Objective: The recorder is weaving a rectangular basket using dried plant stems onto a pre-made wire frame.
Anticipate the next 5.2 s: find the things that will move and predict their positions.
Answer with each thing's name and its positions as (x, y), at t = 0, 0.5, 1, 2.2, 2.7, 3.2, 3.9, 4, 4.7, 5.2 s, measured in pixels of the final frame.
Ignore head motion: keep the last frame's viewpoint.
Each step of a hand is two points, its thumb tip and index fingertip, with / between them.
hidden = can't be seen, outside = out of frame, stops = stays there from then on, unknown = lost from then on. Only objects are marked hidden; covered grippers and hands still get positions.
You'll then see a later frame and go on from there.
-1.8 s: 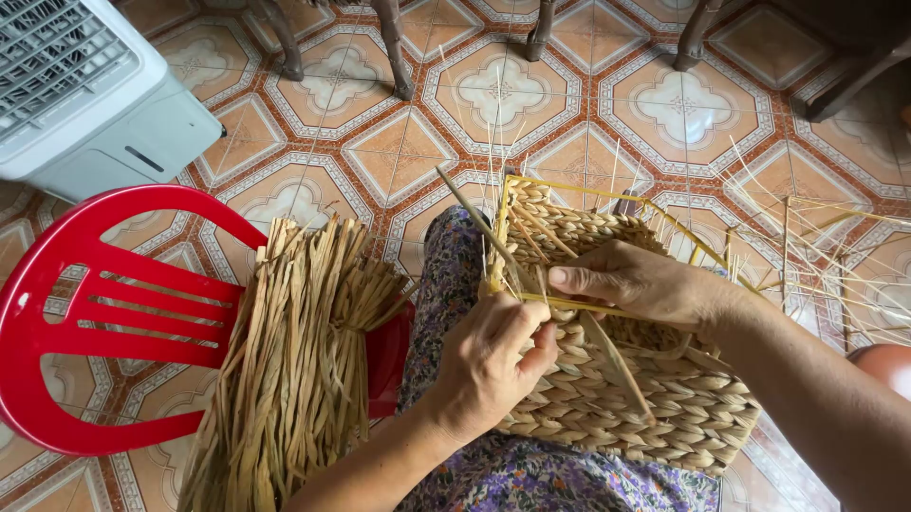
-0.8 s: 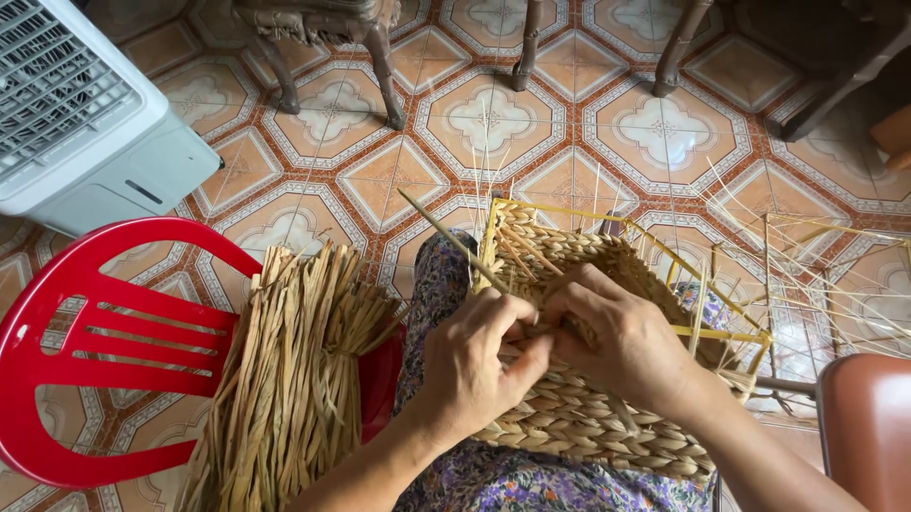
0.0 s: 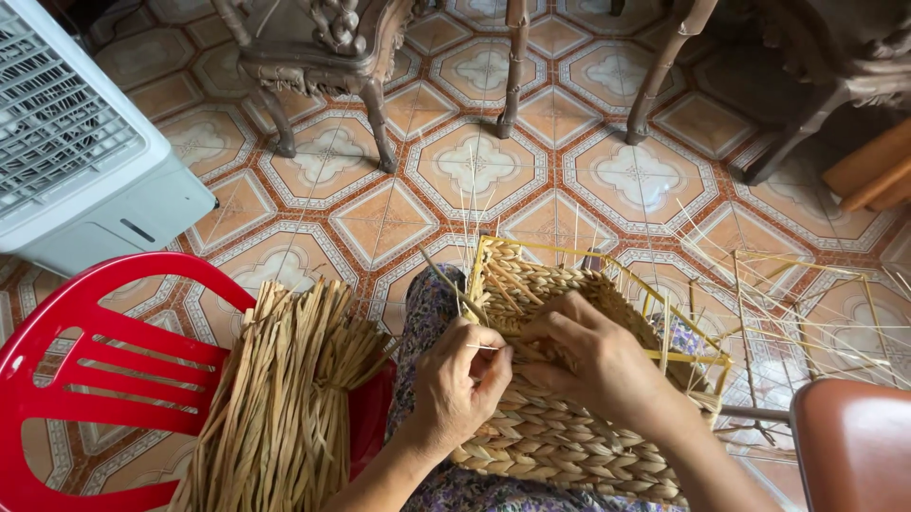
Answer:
rectangular woven basket on wire frame: (584, 377) (584, 377) (579, 376) (576, 367) (573, 365) (565, 360) (569, 361) (573, 352) (563, 344) (563, 344)
long pale dried stem: (601, 418) (592, 408) (584, 399) (381, 421) (468, 447) (461, 441) (459, 434) (467, 434) (449, 424) (449, 424)
short tapered dried stem: (455, 289) (464, 307) (519, 337) hidden hidden (463, 340) (476, 330) (485, 329) (485, 320) (485, 320)
left hand: (506, 346)/(494, 342) (505, 351)/(494, 349) (502, 346)/(493, 343) (498, 355)/(503, 344) (506, 344)/(506, 317) (483, 343)/(454, 303) (407, 321)/(415, 316) (344, 311)/(352, 302) (327, 340)/(314, 335) (221, 301)/(228, 302)
right hand: (531, 371)/(529, 336) (540, 374)/(542, 335) (573, 360)/(566, 331) (583, 363)/(568, 335) (540, 328)/(537, 314) (520, 336)/(513, 317) (535, 325)/(534, 316) (553, 329)/(546, 316) (614, 297)/(612, 292) (603, 303)/(601, 298)

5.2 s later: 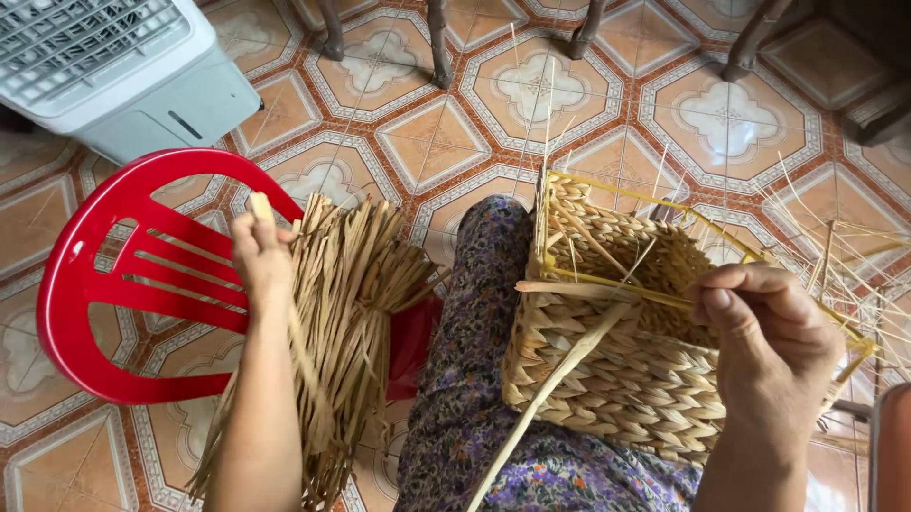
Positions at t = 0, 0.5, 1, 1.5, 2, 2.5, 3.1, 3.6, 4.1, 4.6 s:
rectangular woven basket on wire frame: (648, 320) (648, 320) (648, 320) (648, 320) (648, 320) (648, 320) (668, 342) (667, 336) (665, 342) (666, 346)
long pale dried stem: (544, 395) (544, 395) (544, 395) (544, 395) (544, 395) (544, 395) (544, 395) (517, 316) (491, 237) (402, 280)
long tan dried stem: hidden hidden hidden (316, 201) (482, 355) (397, 339) (360, 335) (350, 352) (417, 345) (352, 396)
left hand: (268, 223)/(274, 224) (343, 255)/(347, 251) (356, 271)/(349, 269) (314, 225)/(321, 229) (467, 357)/(468, 339) (583, 352)/(579, 339) (618, 322)/(602, 309) (570, 350)/(575, 316) (511, 258)/(540, 268) (573, 330)/(567, 331)
right hand: (718, 294)/(717, 289) (716, 288)/(718, 281) (716, 290)/(717, 284) (716, 291)/(717, 284) (685, 444)/(702, 349) (665, 326)/(666, 304) (633, 356)/(644, 347) (619, 281)/(630, 271) (583, 303)/(592, 293) (578, 310)/(579, 297)

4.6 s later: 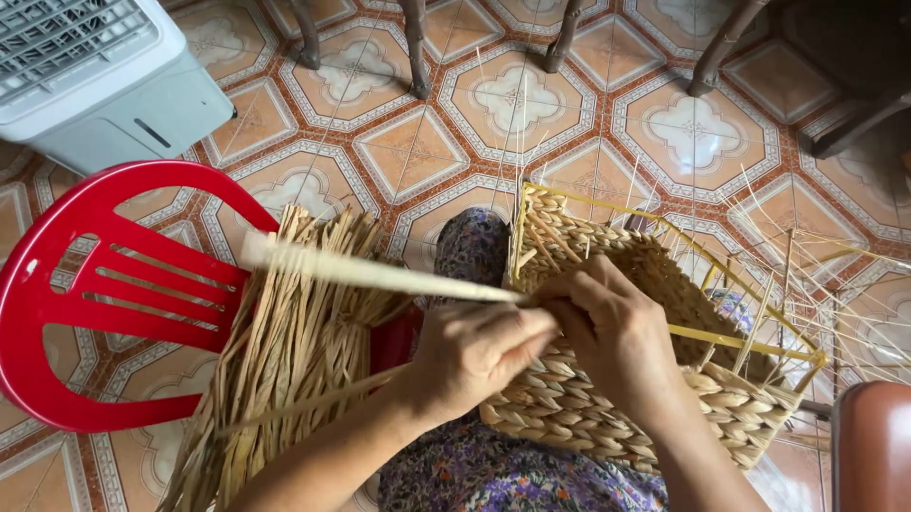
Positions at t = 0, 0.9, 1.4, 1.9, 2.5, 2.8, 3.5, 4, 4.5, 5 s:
rectangular woven basket on wire frame: (638, 338) (635, 333) (634, 325) (629, 322) (642, 343) (643, 334) (654, 334) (650, 341) (646, 337) (639, 336)
long pale dried stem: (384, 276) hidden hidden (342, 242) (352, 387) (442, 385) (329, 340) (323, 352) (484, 304) (530, 260)
long tan dried stem: (335, 395) (254, 367) (300, 157) (442, 362) (515, 346) stops
left hand: (549, 322)/(544, 324) (496, 305)/(495, 288) (508, 324)/(488, 302) (499, 284)/(500, 270) (538, 300)/(530, 280) (543, 286)/(537, 267) (524, 284)/(517, 270) (537, 286)/(534, 269) (532, 294)/(529, 278) (512, 278)/(517, 273)
right hand: (554, 305)/(554, 293) (543, 324)/(535, 290) (538, 290)/(544, 263) (556, 310)/(535, 277) (609, 267)/(572, 252) (570, 199)/(560, 197) (569, 261)/(552, 260) (556, 274)/(538, 265) (581, 266)/(583, 259) (572, 282)/(552, 268)

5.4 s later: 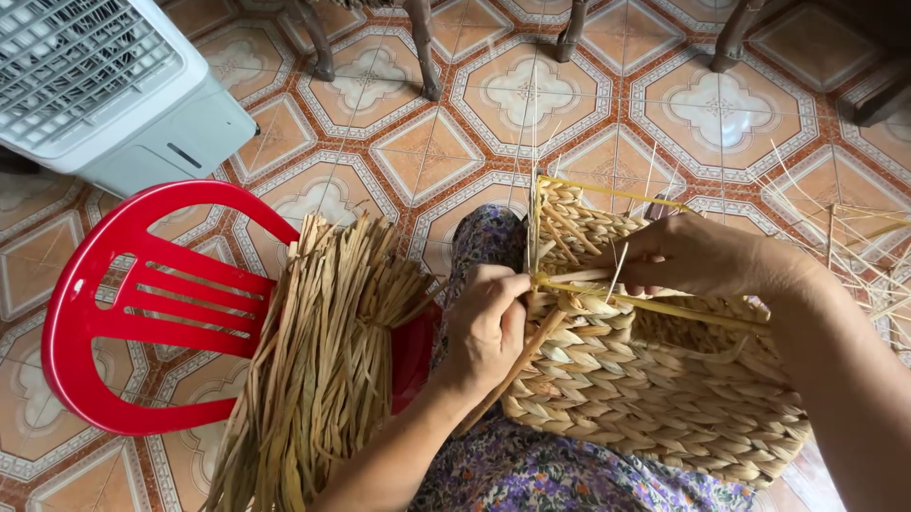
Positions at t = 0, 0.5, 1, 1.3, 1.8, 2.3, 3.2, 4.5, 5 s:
rectangular woven basket on wire frame: (655, 341) (651, 342) (650, 338) (649, 345) (653, 343) (652, 335) (661, 330) (683, 339) (647, 327)
long pale dried stem: (576, 276) (538, 278) (350, 285) (335, 273) (344, 309) (322, 291) (330, 313) hidden (382, 253)
left hand: (512, 288)/(527, 277) (510, 283)/(514, 280) (156, 292)/(188, 294) (229, 279)/(270, 233) (351, 272)/(391, 278) (501, 302)/(508, 277) (494, 277)/(508, 280) (578, 268)/(585, 252) (577, 274)/(582, 247)
right hand: (619, 278)/(610, 279) (576, 288)/(543, 271) (562, 277)/(553, 259) (561, 274)/(545, 258) (574, 280)/(559, 266) (626, 282)/(610, 245) (575, 260)/(585, 252) unknown

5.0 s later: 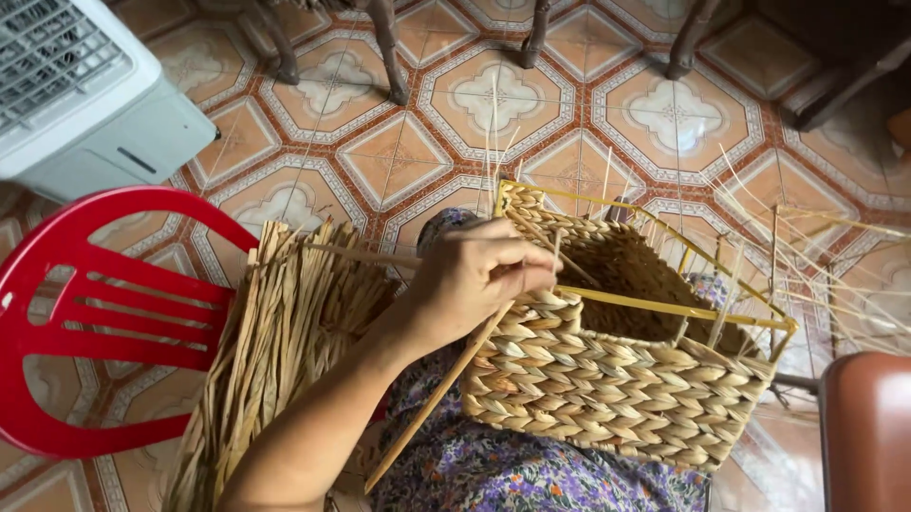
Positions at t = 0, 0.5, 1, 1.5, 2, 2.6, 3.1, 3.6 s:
rectangular woven basket on wire frame: (619, 334) (608, 335) (598, 341) (602, 340) (610, 338) (622, 323) (614, 329) (614, 327)
metal scissors with dark handles: hidden (745, 386) (631, 315) (644, 313) (548, 392) (531, 358) (565, 424) (656, 392)
long tan dried stem: (438, 394) (438, 394) (438, 394) (438, 394) (438, 394) (323, 288) (428, 391) (407, 399)
left hand: (549, 281)/(554, 254) (548, 276)/(555, 259) (555, 280)/(555, 268) (509, 223)/(508, 195) (515, 300)/(522, 286) (542, 295)/(521, 287) (537, 306)/(560, 278) (521, 313)/(506, 286)

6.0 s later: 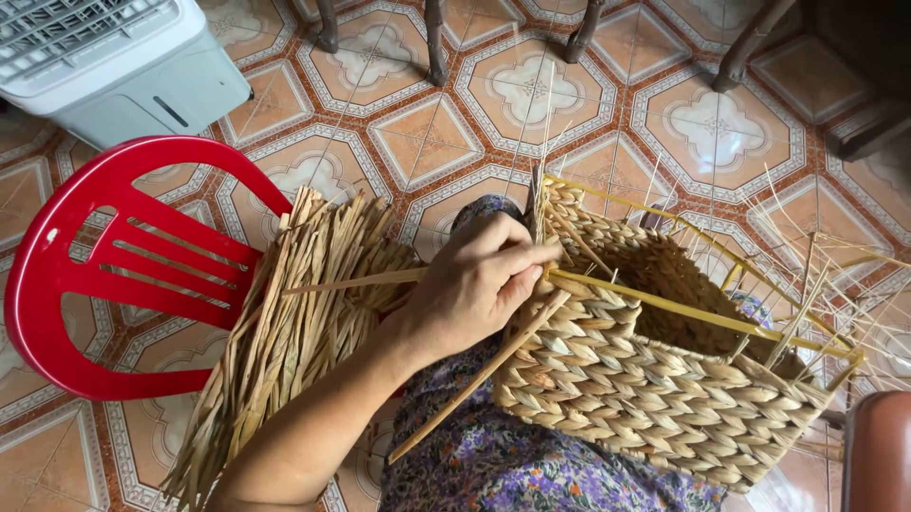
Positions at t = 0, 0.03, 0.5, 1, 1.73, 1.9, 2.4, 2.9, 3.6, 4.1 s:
rectangular woven basket on wire frame: (662, 341) (663, 342) (661, 341) (675, 340) (666, 296) (638, 293) (616, 264) (616, 265) (628, 262) (636, 261)
long pale dried stem: (367, 280) (367, 280) (367, 280) (346, 283) (678, 306) (652, 356) (636, 366) (624, 368) (623, 372) (532, 247)
long tan dried stem: (477, 378) (477, 378) (527, 290) (657, 255) (836, 205) (800, 272) (737, 301) (819, 258) (782, 283) (785, 273)
left hand: (543, 272)/(550, 253) (545, 274)/(550, 248) (531, 301)/(512, 292) (540, 265)/(540, 260) (486, 178)/(488, 183) (489, 211)/(490, 200) (474, 234)/(462, 205) (760, 301)/(770, 287) (747, 314)/(748, 278) (736, 280)/(727, 276)

